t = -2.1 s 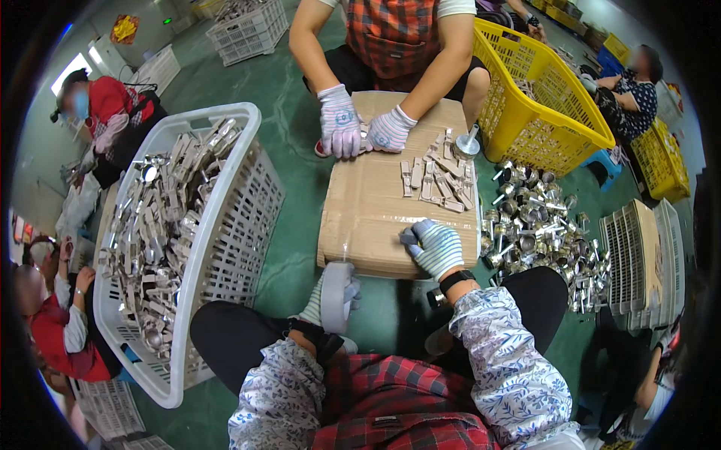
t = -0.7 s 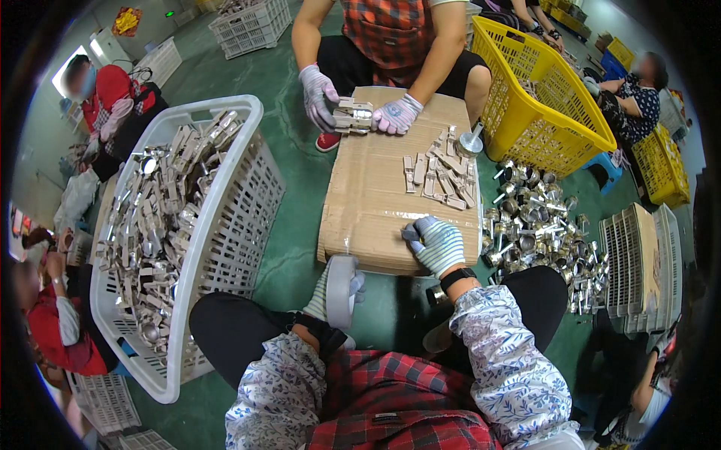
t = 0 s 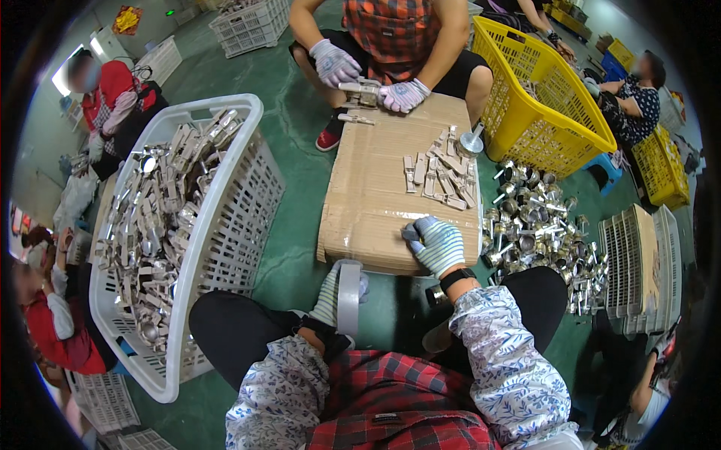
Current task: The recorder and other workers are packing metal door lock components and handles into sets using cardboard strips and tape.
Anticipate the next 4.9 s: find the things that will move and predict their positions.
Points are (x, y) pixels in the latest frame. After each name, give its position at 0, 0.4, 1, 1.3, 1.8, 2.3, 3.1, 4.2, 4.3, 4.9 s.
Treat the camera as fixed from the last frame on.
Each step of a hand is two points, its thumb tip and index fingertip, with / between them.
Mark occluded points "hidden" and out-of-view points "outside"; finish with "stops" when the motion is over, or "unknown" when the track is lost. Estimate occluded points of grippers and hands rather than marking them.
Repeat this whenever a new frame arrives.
roll of clear tape: (349, 297) (349, 298) (350, 298) (349, 298) (351, 298) (354, 294) (376, 282) (378, 282) (372, 283) (382, 282)
left hand: (360, 276)/(358, 266) (356, 275)/(357, 267) (353, 270)/(358, 266) (363, 285)/(357, 267) (356, 269)/(360, 267) (332, 268)/(337, 268) (358, 266)/(356, 255) (363, 261)/(363, 255) (359, 261)/(361, 257) (369, 265)/(363, 256)
right hand: (410, 237)/(417, 231) (410, 236)/(417, 231) (410, 237)/(417, 232) (411, 237)/(417, 231) (412, 238)/(418, 231) (394, 230)/(401, 229) (417, 224)/(422, 224) (424, 224)/(430, 224) (420, 224)/(426, 224) (432, 228)/(435, 225)

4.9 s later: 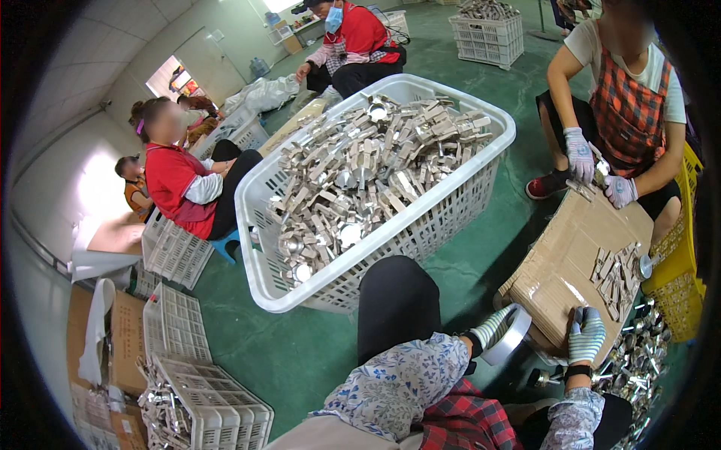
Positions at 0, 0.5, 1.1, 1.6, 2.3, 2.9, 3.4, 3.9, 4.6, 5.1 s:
roll of clear tape: (507, 335) (498, 330) (491, 332) (482, 330) stops
left hand: (506, 314)/(509, 304) (499, 311)/(500, 300) (501, 297)/(502, 309) (498, 298)/(500, 312) (500, 315)/(502, 312) (502, 326)/(503, 313) (503, 321)/(504, 312) (503, 316)/(506, 312) (502, 303)/(506, 312) (502, 305)/(508, 311)
right hand: (579, 314)/(581, 313) (573, 307)/(576, 307) (566, 307)/(570, 309) (562, 312)/(566, 309) stops

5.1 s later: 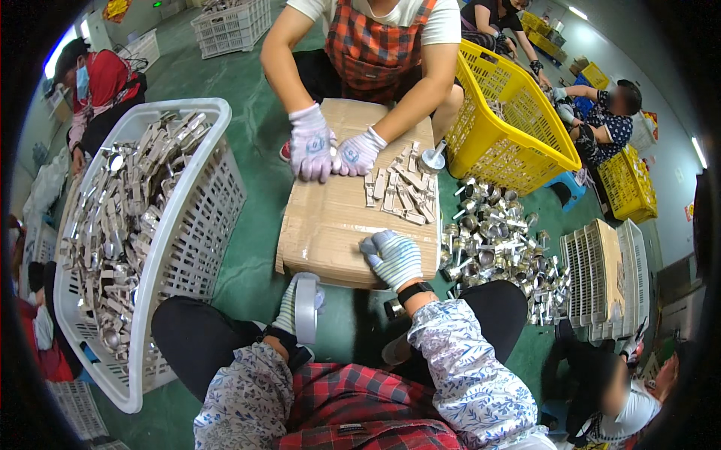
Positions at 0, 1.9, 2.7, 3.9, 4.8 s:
roll of clear tape: (305, 308) (294, 289) (297, 284) (302, 294) (293, 284)
left hand: (305, 277)/(315, 279) (315, 286)/(310, 282) (304, 262)/(309, 268) (310, 294)/(308, 285) (311, 278)/(309, 262)

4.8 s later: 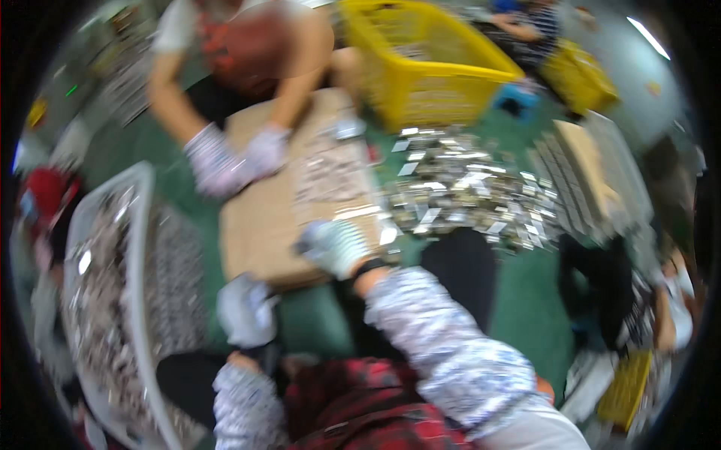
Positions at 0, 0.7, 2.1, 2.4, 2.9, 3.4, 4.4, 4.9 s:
roll of clear tape: (246, 312) (275, 309) (234, 362) (212, 287) (247, 250) (248, 244) (250, 222) (242, 217)
left hand: (259, 300)/(250, 286) (250, 280)/(255, 281) (221, 320)/(225, 312) (201, 241)/(207, 233) (252, 223)/(246, 212) (246, 228)/(245, 208) (234, 218)/(235, 186) (237, 207)/(229, 182)
right hand: (295, 252)/(301, 245) (296, 254)/(288, 239) (281, 290)/(277, 284) (307, 273)/(302, 271) (329, 271)/(323, 265) (325, 274)/(319, 268) (324, 267)/(320, 263) (330, 269)/(321, 262)

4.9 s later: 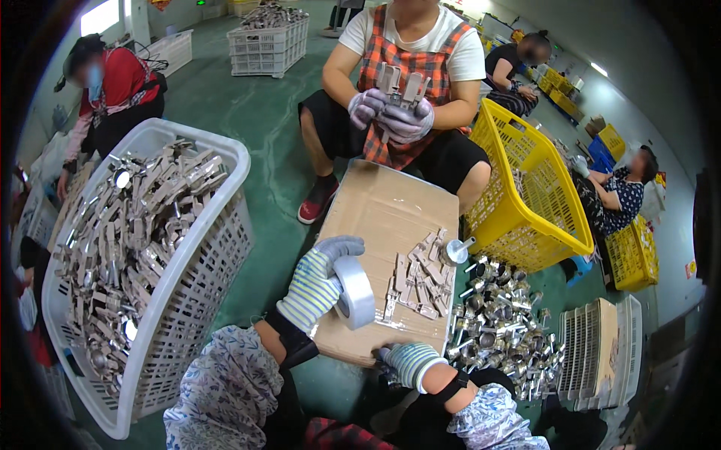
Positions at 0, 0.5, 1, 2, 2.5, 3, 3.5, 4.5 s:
roll of clear tape: (353, 291) (356, 292) (361, 290) (351, 288) (358, 287) (362, 288) (360, 287) (335, 277)
left hand: (351, 277)/(360, 253) (343, 276)/(361, 250) (353, 277)/(364, 245) (358, 272)/(356, 244) (347, 275)/(361, 241) (350, 274)/(364, 239) (349, 275)/(363, 238) (335, 255)/(332, 222)

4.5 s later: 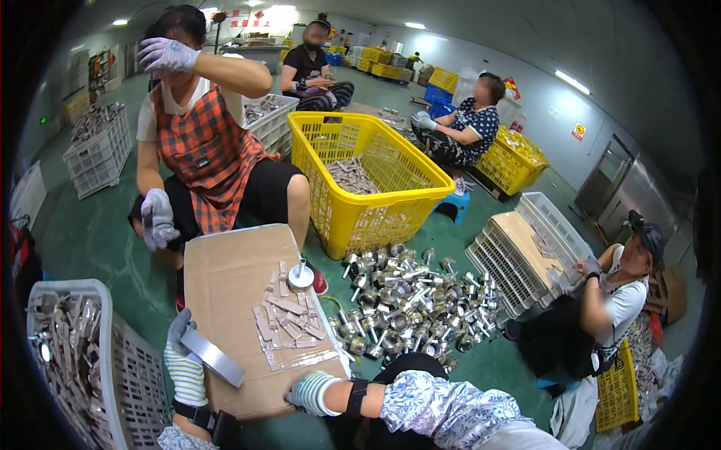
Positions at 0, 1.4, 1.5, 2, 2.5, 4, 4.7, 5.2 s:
roll of clear tape: (213, 357) (213, 357) (215, 356) (217, 359) (216, 359) (251, 338) (197, 340) (206, 403)
left hand: (201, 338)/(184, 312) (205, 342)/(184, 312) (205, 344)/(184, 311) (209, 344)/(190, 315) (211, 343)/(190, 315) (231, 325)/(229, 304) (201, 329)/(208, 313) (205, 375)/(210, 384)
right hand: (307, 406)/(299, 399) (307, 405)/(299, 400) (306, 405)/(300, 399) (305, 407)/(300, 401) (303, 406)/(300, 400) (311, 397)/(307, 387) (302, 401)/(296, 388) (300, 394)/(295, 385)

